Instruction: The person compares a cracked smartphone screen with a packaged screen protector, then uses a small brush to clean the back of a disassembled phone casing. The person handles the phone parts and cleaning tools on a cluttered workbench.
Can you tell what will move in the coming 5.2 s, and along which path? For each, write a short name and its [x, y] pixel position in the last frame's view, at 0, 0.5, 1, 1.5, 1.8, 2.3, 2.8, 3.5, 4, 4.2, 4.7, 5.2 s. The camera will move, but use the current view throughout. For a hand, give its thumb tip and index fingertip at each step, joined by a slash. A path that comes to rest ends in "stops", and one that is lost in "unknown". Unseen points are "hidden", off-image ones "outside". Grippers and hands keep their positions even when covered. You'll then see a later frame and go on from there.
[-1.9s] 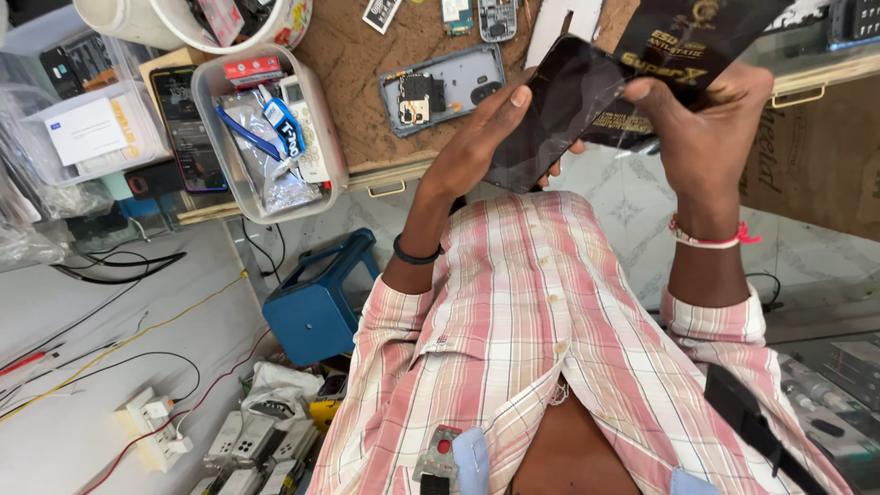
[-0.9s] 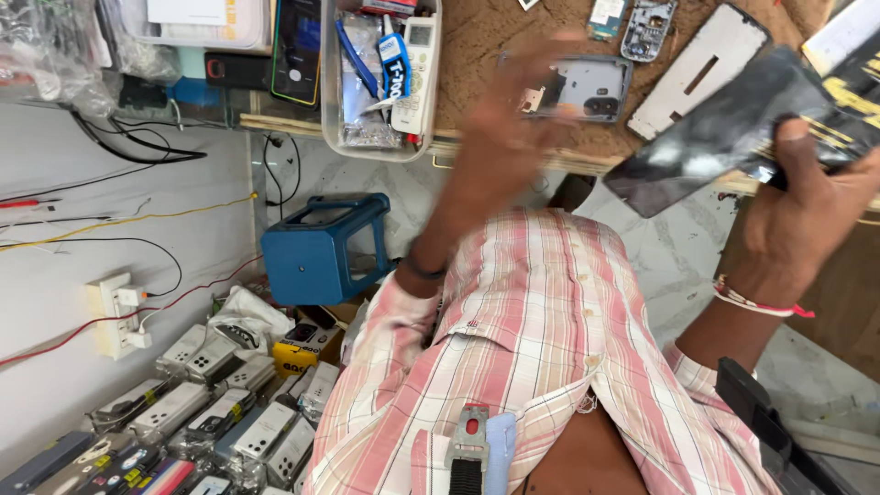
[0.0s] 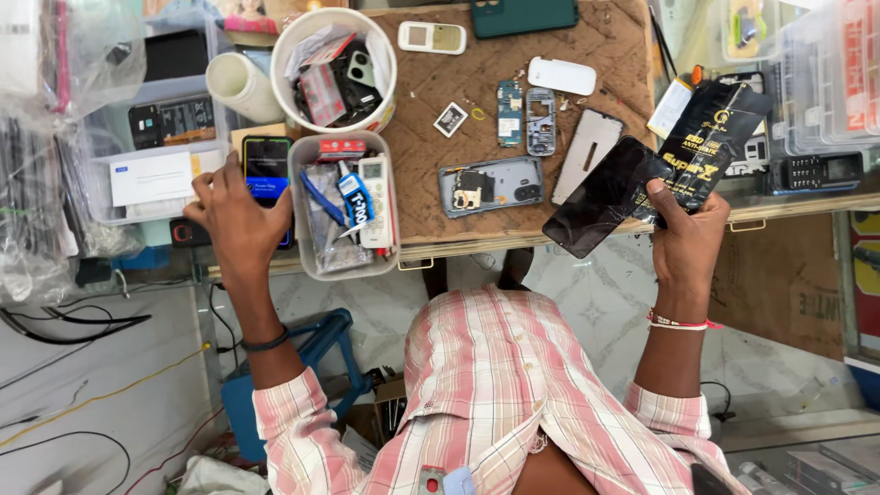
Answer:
cracked black smartphone screen: [605, 197] [599, 219] [621, 231] [583, 250] [579, 245] [580, 209] [594, 219] [578, 222] [595, 222] [594, 224] [569, 228] [579, 213]
black screen protector package with gold lettering: [701, 151] [696, 187] [721, 199] [658, 182] [662, 176] [697, 167] [684, 169] [661, 175] [665, 177] [656, 175] [641, 178] [656, 164]
left hand: [292, 190]/[232, 151] [295, 176]/[238, 141] [320, 185]/[277, 157] [530, 228]/[530, 203] [545, 214]/[553, 192] [538, 188]/[527, 158] [572, 192]/[601, 203] [542, 199]/[564, 226] [580, 199]/[596, 225] [587, 198]/[601, 228] [556, 206]/[565, 236] [466, 226]/[435, 182]
right hand: [653, 183]/[662, 181] [647, 212]/[658, 205] [673, 224]/[681, 217] [626, 227]/[626, 213] [630, 217]/[630, 216] [641, 205]/[640, 204] [634, 212]/[636, 205] [660, 193]/[684, 213] [656, 190]/[661, 187] [652, 190]/[661, 193] [636, 191]/[641, 187] [636, 183]/[644, 174]

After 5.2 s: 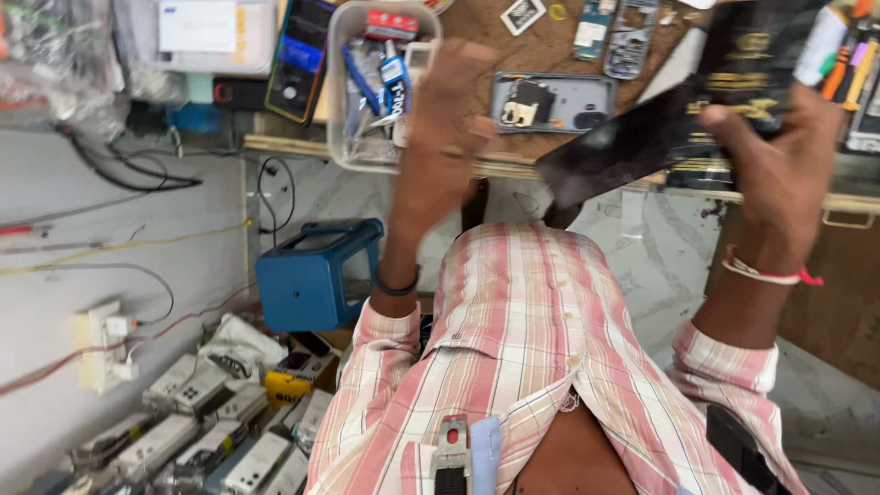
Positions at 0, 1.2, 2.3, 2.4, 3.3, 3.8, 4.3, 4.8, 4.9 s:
cracked black smartphone screen: [626, 144] [658, 152] [593, 113] [585, 112] [583, 101] [592, 119] [596, 128] [601, 133] [601, 136]
black screen protector package with gold lettering: [740, 96] [740, 161] [680, 169] [664, 172] [662, 180] [649, 195] [651, 196] [658, 195] [657, 200]
left hand: [487, 123]/[464, 64] [302, 120]/[293, 94] [538, 123]/[565, 59] [522, 106]/[564, 42] [549, 60]/[601, 6] [558, 62]/[599, 41] [560, 71]/[603, 48] [570, 76]/[599, 57] [571, 73]/[602, 60]
right hand: [706, 116]/[719, 107] [751, 170]/[747, 166] [661, 169]/[674, 159] [643, 175]/[662, 168] [655, 165]/[673, 154] [648, 166]/[656, 160] [649, 166]/[660, 160] [661, 158]/[670, 161] [659, 162]/[668, 160]

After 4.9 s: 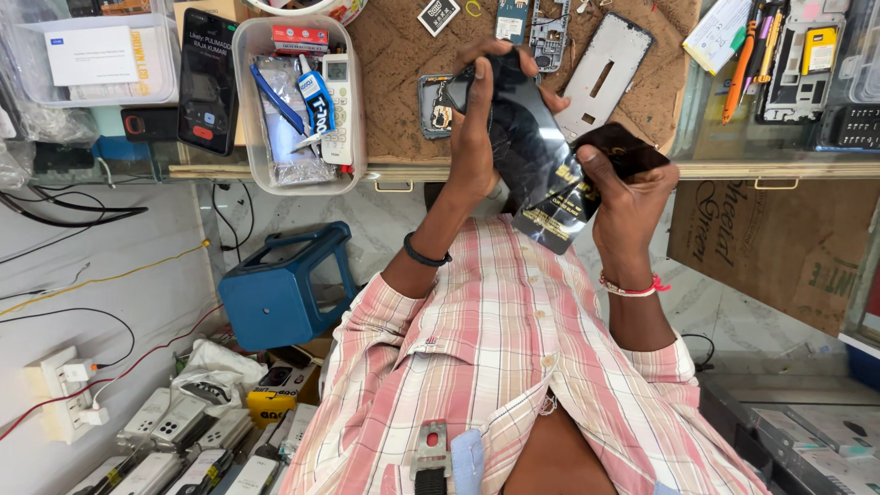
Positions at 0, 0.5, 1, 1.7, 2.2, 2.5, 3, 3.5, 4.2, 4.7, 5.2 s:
cracked black smartphone screen: [520, 129] [516, 130] [521, 134] [522, 140] [527, 137] [506, 123] [511, 114] [503, 121] [510, 122] stops
black screen protector package with gold lettering: [584, 188] [574, 183] [575, 190] [579, 185] [587, 179] [587, 134] [597, 128] [586, 139] [589, 144] [592, 142] [588, 136]
left hand: [478, 69]/[509, 51] [466, 65]/[514, 53] [493, 75]/[534, 68] [490, 79]/[524, 67] [492, 83]/[529, 69] [451, 84]/[484, 65] [434, 93]/[468, 73] [430, 90]/[464, 73] [448, 87]/[480, 68] [443, 87]/[468, 70] [436, 90]/[466, 66]
right hand: [582, 150]/[591, 147] [561, 168]/[577, 153] [564, 163]/[577, 156] [568, 158]/[585, 150] [578, 148]/[595, 142] [587, 157]/[585, 157] [576, 169]/[572, 164] [576, 177]/[577, 179] [580, 172]/[584, 168] [567, 176]/[571, 173] [568, 173]/[581, 164]

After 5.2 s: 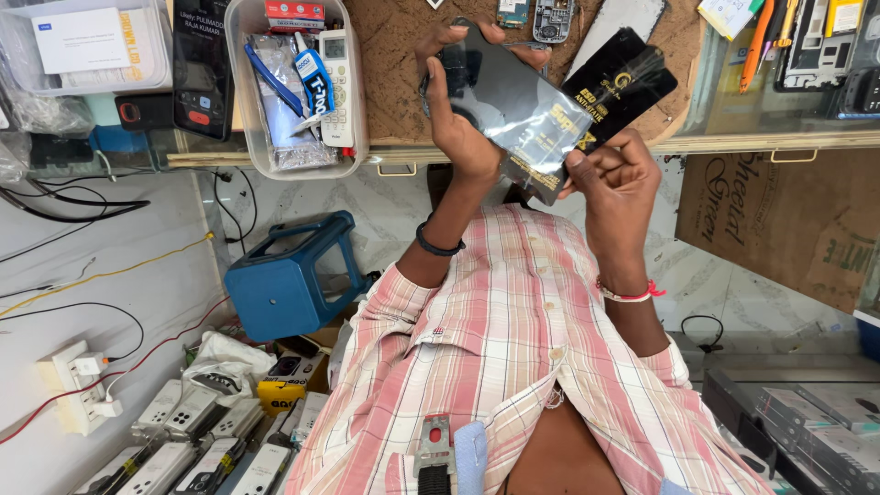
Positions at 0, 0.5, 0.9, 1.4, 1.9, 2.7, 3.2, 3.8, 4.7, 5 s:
cracked black smartphone screen: [512, 103] [505, 106] [521, 120] [524, 119] [524, 120] [524, 132] [523, 136] [528, 137] [530, 120] [519, 111]
black screen protector package with gold lettering: [591, 113] [586, 108] [588, 150] [586, 160] [586, 158] [580, 166] [583, 163] [590, 160] [599, 132] [594, 117]
left hand: [431, 66]/[462, 39] [418, 61]/[460, 44] [454, 53]/[509, 56] [464, 53]/[518, 59] [459, 65]/[507, 52] [489, 60]/[533, 66] [494, 66]/[538, 74] [515, 69]/[558, 60] [481, 53]/[525, 47] [451, 53]/[497, 48]
right hand: [571, 152]/[584, 143] [572, 152]/[584, 141] [598, 127]/[602, 128] [573, 135]/[585, 127] [573, 126]/[586, 125] [566, 146]/[581, 134] [565, 145]/[576, 135] [565, 140]/[570, 115] [588, 114]/[589, 120] [595, 140]/[597, 155]

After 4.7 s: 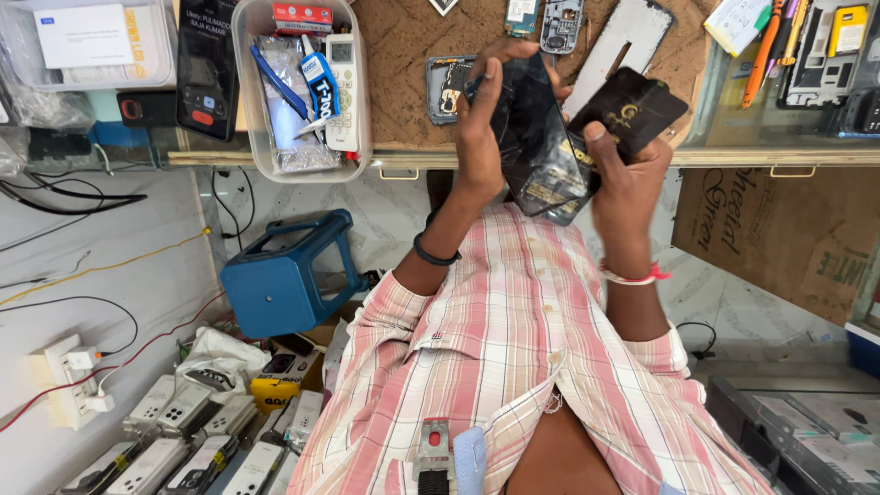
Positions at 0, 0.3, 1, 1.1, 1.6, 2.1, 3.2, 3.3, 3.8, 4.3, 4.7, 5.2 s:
cracked black smartphone screen: [533, 132] [523, 122] [579, 98] [616, 94] [653, 92] [692, 84] [727, 99] [724, 99] [723, 89] [707, 94] [693, 101] [688, 99]
black screen protector package with gold lettering: [602, 144] [597, 129] [661, 65] [685, 52] [669, 29] [736, 26] [741, 103] [738, 103] [719, 103] [691, 104] [676, 105] [671, 104]
left hand: [487, 65]/[531, 60] [457, 64]/[503, 61] [468, 103]/[484, 20] [529, 80]/[531, 15] [623, 86]/[613, 67] [664, 85]/[652, 60] [690, 88]/[677, 77] [677, 79]/[673, 73] [659, 79]/[667, 67] [642, 80]/[646, 61] [628, 85]/[633, 68] [625, 88]/[633, 75]
right hand: [591, 127]/[592, 133] [598, 153]/[599, 167] [618, 133]/[675, 69] [656, 122]/[711, 67] [739, 84]/[733, 95] [763, 84]/[758, 94] [756, 107]/[770, 108] [753, 109]/[770, 108] [759, 114]/[764, 103] [751, 124]/[753, 115] [732, 120]/[735, 123] [716, 122]/[727, 129]

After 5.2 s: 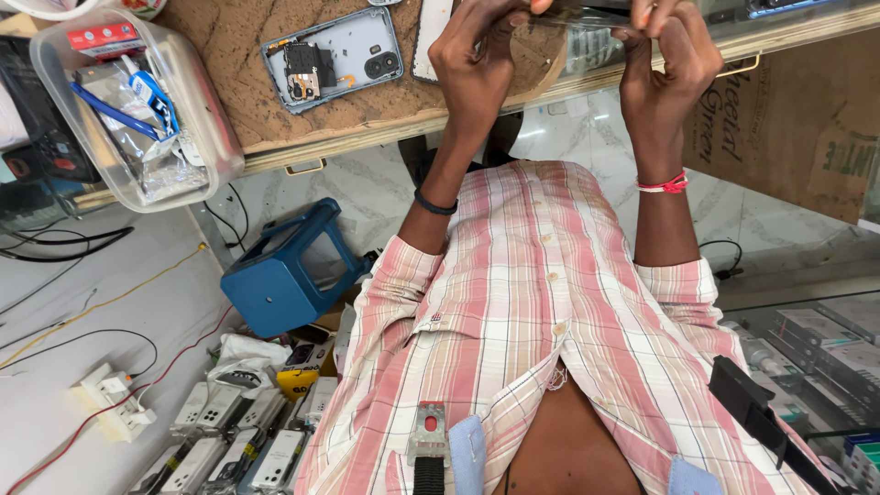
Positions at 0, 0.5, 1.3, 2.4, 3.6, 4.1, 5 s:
cracked black smartphone screen: [588, 7] outside outside outside hidden hidden hidden
black screen protector package with gold lettering: [571, 18] [585, 10] [575, 10] [570, 10] outside [502, 89] outside
left hand: [515, 12]/outside [517, 9]/outside [524, 5]/outside [520, 14]/outside [361, 19]/[348, 12] [459, 119]/[458, 99] [392, 223]/[397, 225]
right hand: [631, 27]/[642, 33] [627, 18]/[634, 14] [633, 19]/[634, 15] [620, 37]/[622, 26] [594, 47]/[610, 32] [528, 133]/[518, 133] [632, 28]/[628, 63]

